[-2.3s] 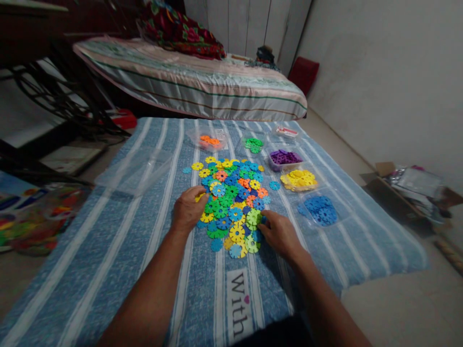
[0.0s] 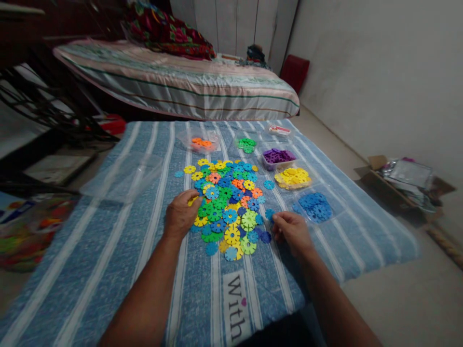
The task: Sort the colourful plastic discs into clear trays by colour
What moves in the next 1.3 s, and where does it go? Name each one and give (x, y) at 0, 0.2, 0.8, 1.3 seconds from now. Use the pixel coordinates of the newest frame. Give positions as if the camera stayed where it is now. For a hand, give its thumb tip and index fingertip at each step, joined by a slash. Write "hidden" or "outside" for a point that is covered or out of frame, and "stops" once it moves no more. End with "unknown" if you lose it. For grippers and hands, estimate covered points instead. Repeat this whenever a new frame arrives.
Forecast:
right hand: (271, 214)/(273, 224) (268, 216)/(269, 223) (269, 216)/(271, 214) (269, 218)/(270, 213)

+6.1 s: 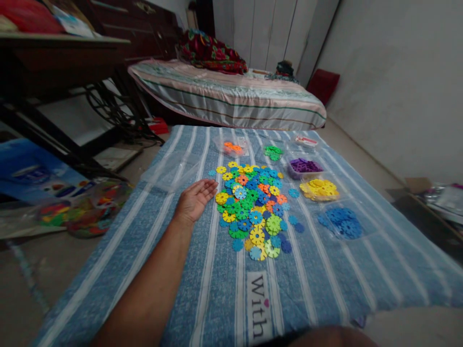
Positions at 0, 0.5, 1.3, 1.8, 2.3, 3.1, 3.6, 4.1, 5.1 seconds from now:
yellow plastic disc: (257, 236) (257, 236) (257, 236) (257, 236) (257, 236) (257, 236) (257, 237) (265, 229) hidden

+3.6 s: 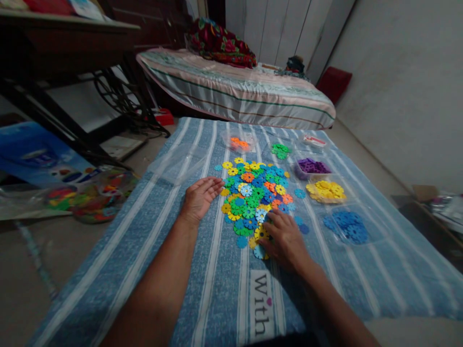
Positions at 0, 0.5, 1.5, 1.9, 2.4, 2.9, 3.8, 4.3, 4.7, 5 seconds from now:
yellow plastic disc: (262, 234) (271, 227) hidden hidden hidden hidden hidden hidden hidden hidden
right hand: (261, 238)/(262, 230) (276, 223)/(276, 226) (265, 224)/(263, 219) (266, 223)/(265, 218) (253, 229)/(251, 221) (282, 219)/(278, 220) (265, 225)/(263, 219) (269, 222)/(267, 220) (266, 225)/(261, 219) (265, 222)/(263, 219)

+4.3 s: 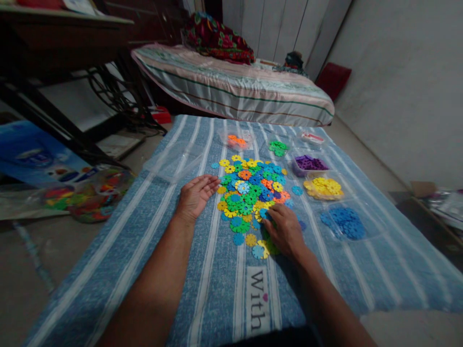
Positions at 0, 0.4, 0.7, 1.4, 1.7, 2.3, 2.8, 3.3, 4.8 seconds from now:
right hand: (265, 219)/(264, 217) (263, 223)/(258, 216) (262, 220)/(260, 216) (264, 214)/(263, 218) (272, 210)/(267, 214) (327, 194)/(323, 197) (283, 229)/(278, 231) (266, 251)/(261, 242) (262, 244)/(271, 247)

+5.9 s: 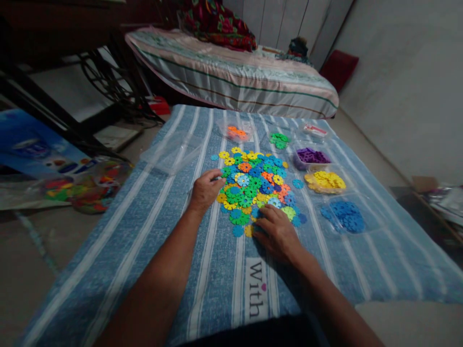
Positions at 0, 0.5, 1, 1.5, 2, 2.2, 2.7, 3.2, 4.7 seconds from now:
right hand: (255, 231)/(254, 227) (248, 237)/(247, 230) (277, 212)/(272, 215) (279, 206)/(275, 204) (259, 220)/(259, 214) (257, 218)/(254, 215) (263, 214)/(258, 214) (256, 215)/(256, 217) (340, 184)/(339, 180)

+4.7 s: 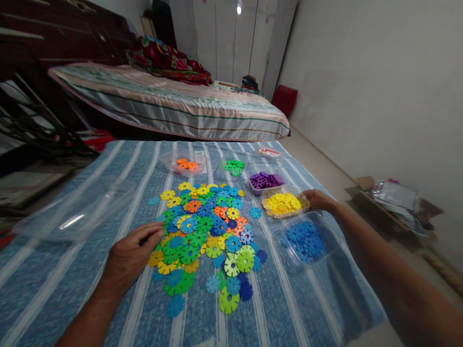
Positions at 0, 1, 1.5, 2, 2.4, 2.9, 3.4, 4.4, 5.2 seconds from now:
yellow plastic disc: hidden hidden hidden hidden (217, 254) (217, 254) (218, 248) (280, 210) hidden
right hand: (302, 207)/(300, 203) (230, 245)/(230, 248) (198, 278)/(199, 279) (196, 275)/(198, 276) (238, 236)/(236, 238) (229, 240)/(227, 242) (217, 248)/(216, 247) (272, 206)/(271, 206) (227, 248)/(228, 249)

